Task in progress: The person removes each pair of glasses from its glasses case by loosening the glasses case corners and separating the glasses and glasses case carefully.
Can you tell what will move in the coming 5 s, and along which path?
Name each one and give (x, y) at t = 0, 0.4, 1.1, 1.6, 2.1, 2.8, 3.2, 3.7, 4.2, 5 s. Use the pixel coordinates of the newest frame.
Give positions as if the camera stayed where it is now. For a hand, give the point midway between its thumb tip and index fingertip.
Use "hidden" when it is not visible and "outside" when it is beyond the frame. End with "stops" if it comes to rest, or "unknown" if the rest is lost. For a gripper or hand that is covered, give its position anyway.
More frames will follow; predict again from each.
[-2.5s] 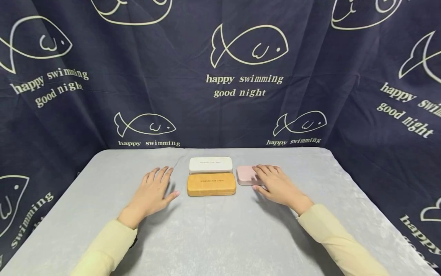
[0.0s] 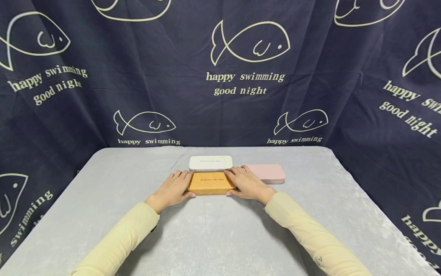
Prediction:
orange wood-grain glasses case: (212, 183) (211, 182) (211, 189) (212, 194) stops
left hand: (198, 184) (198, 183) (196, 190) (197, 195) stops
right hand: (229, 183) (230, 182) (230, 189) (230, 195) (230, 197) (232, 197) (232, 196) stops

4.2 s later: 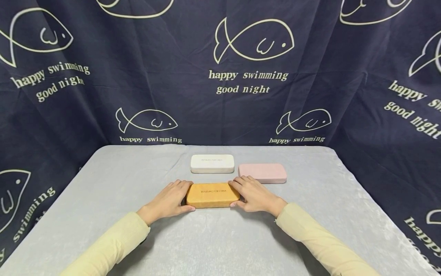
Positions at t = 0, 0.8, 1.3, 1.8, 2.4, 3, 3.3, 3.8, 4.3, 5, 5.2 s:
right hand: (233, 194) (234, 192) (234, 191) (233, 188) (233, 185) (235, 181) (233, 177) (234, 175) (235, 170) (230, 177) (229, 180)

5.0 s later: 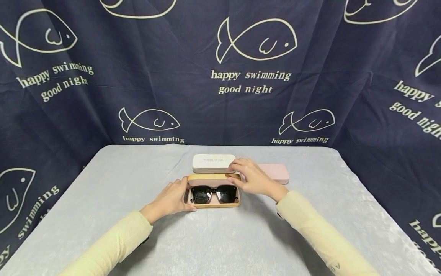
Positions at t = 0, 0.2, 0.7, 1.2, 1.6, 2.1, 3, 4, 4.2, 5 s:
right hand: (232, 177) (230, 180) (225, 186) (222, 195) (221, 197) (221, 197) (220, 195) stops

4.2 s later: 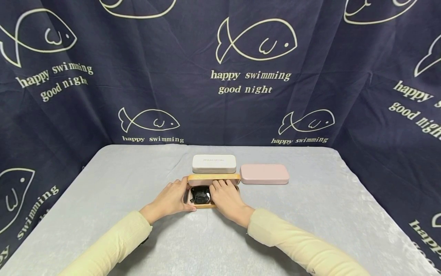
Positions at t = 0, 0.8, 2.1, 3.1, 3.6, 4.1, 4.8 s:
black sunglasses: (214, 194) (213, 194) (213, 194) (221, 193) (236, 192) (254, 189) (265, 191)
right hand: (219, 195) (219, 194) (220, 193) (227, 194) (239, 193) (259, 190) (271, 190)

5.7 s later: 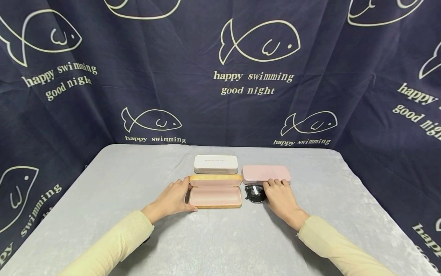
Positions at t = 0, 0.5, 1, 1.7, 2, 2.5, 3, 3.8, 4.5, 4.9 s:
right hand: (274, 191) (274, 191) (269, 185) (247, 176) (239, 175) (234, 176) (231, 178) (230, 180) (231, 185) (232, 189)

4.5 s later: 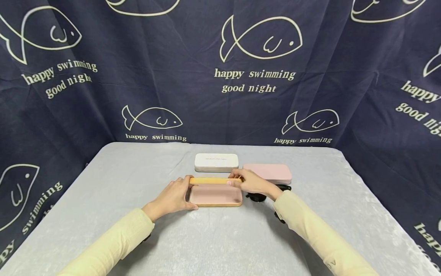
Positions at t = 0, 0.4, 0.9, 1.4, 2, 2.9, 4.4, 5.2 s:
orange wood-grain glasses case: (216, 192) (216, 193) (215, 193) (216, 193) (216, 194) (217, 194) (180, 183) (162, 180)
left hand: (199, 194) (199, 195) (200, 195) (200, 195) (201, 195) (201, 195) (166, 185) (148, 182)
right hand: (231, 184) (232, 187) (232, 191) (233, 198) (233, 200) (237, 196) (201, 183) (183, 181)

